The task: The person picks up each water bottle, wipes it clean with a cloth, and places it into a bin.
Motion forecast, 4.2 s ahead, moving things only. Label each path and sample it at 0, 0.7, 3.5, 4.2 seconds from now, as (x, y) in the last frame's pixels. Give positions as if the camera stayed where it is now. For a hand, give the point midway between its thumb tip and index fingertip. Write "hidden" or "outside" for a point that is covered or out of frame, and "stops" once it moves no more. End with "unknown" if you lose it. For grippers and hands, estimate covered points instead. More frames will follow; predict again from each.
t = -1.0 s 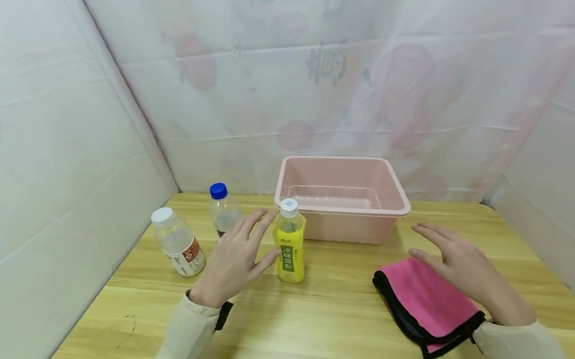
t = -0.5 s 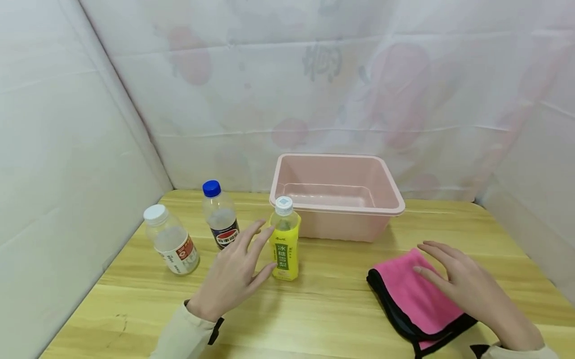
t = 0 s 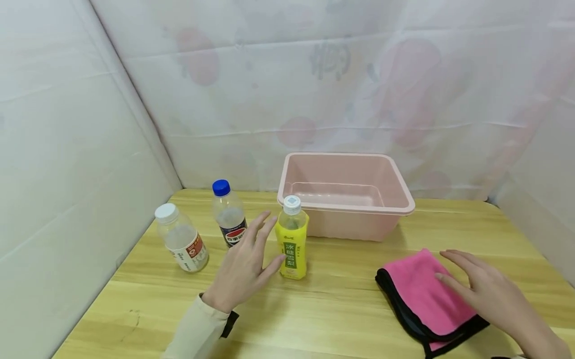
pink cloth with black trim: (428, 299) (428, 299) (423, 298) (420, 271)
left hand: (288, 236) (301, 224) (306, 228) (306, 228)
right hand: (447, 267) (451, 258) (444, 289) (446, 268)

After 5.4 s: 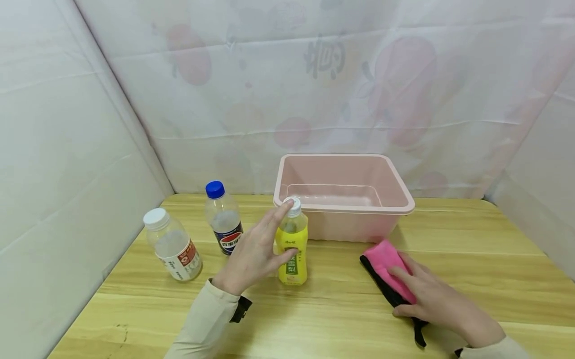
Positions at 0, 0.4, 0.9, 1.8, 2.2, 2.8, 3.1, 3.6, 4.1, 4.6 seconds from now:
pink cloth with black trim: (392, 274) (389, 274) (387, 269) (376, 243) (354, 227) (326, 229) (321, 229) (324, 229) (327, 243) (323, 271)
right hand: (400, 294) (396, 285) (402, 281) (399, 254) (375, 239) (345, 239) (335, 240) (343, 236) (346, 255) (347, 277)

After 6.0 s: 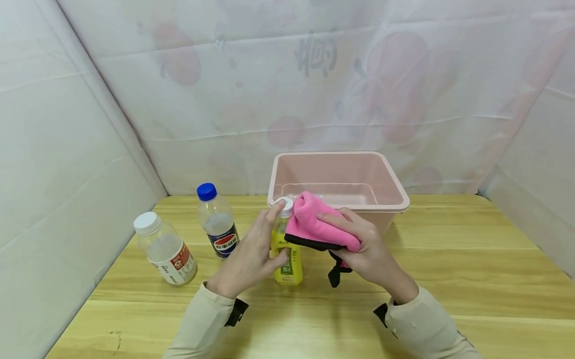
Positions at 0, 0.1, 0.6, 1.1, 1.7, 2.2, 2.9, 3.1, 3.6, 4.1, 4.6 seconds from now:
pink cloth with black trim: (319, 224) (317, 225) (317, 257) (317, 271) (321, 244) (324, 224) (322, 241) (316, 254) (315, 269) (318, 253) (322, 230)
right hand: (330, 233) (331, 234) (340, 270) (340, 278) (338, 245) (336, 229) (339, 251) (337, 264) (336, 276) (337, 258) (337, 236)

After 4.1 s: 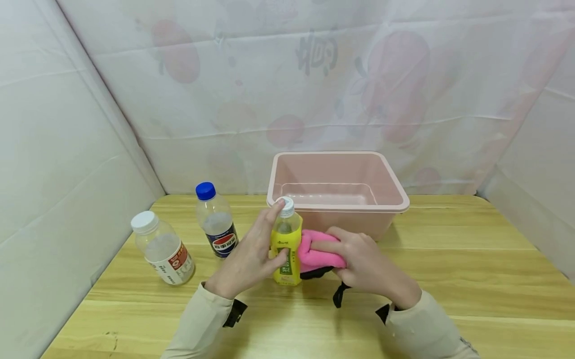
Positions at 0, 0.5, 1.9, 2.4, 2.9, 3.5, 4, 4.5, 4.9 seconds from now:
pink cloth with black trim: (318, 253) (322, 230) (315, 271) (320, 248) (320, 232) (320, 245) (314, 273) (315, 266) (324, 234)
right hand: (337, 258) (337, 236) (333, 284) (338, 257) (338, 240) (335, 259) (329, 285) (332, 273) (340, 244)

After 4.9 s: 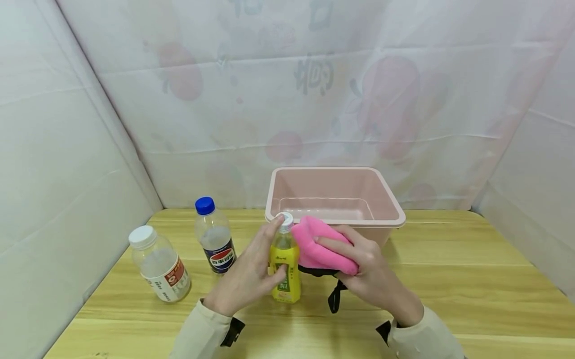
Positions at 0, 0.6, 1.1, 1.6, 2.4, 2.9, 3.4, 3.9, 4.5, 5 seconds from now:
pink cloth with black trim: (323, 247) (323, 248) (330, 243) (333, 239) (320, 244) (315, 265) (314, 283) (317, 264) (320, 247) (317, 253)
right hand: (339, 258) (340, 256) (346, 250) (347, 246) (327, 251) (325, 277) (328, 296) (330, 272) (328, 255) (324, 263)

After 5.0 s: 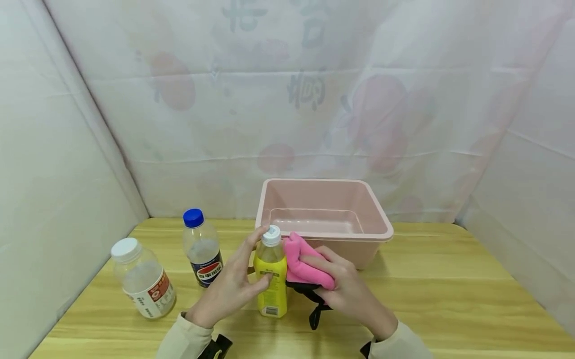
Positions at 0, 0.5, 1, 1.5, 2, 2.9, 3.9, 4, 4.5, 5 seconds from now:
pink cloth with black trim: (307, 265) (302, 293) (303, 292) (308, 261) (308, 260) (303, 296) (310, 262) (309, 261) (308, 263) (305, 278)
right hand: (314, 276) (313, 303) (315, 303) (321, 272) (319, 269) (318, 308) (321, 271) (320, 269) (322, 272) (320, 288)

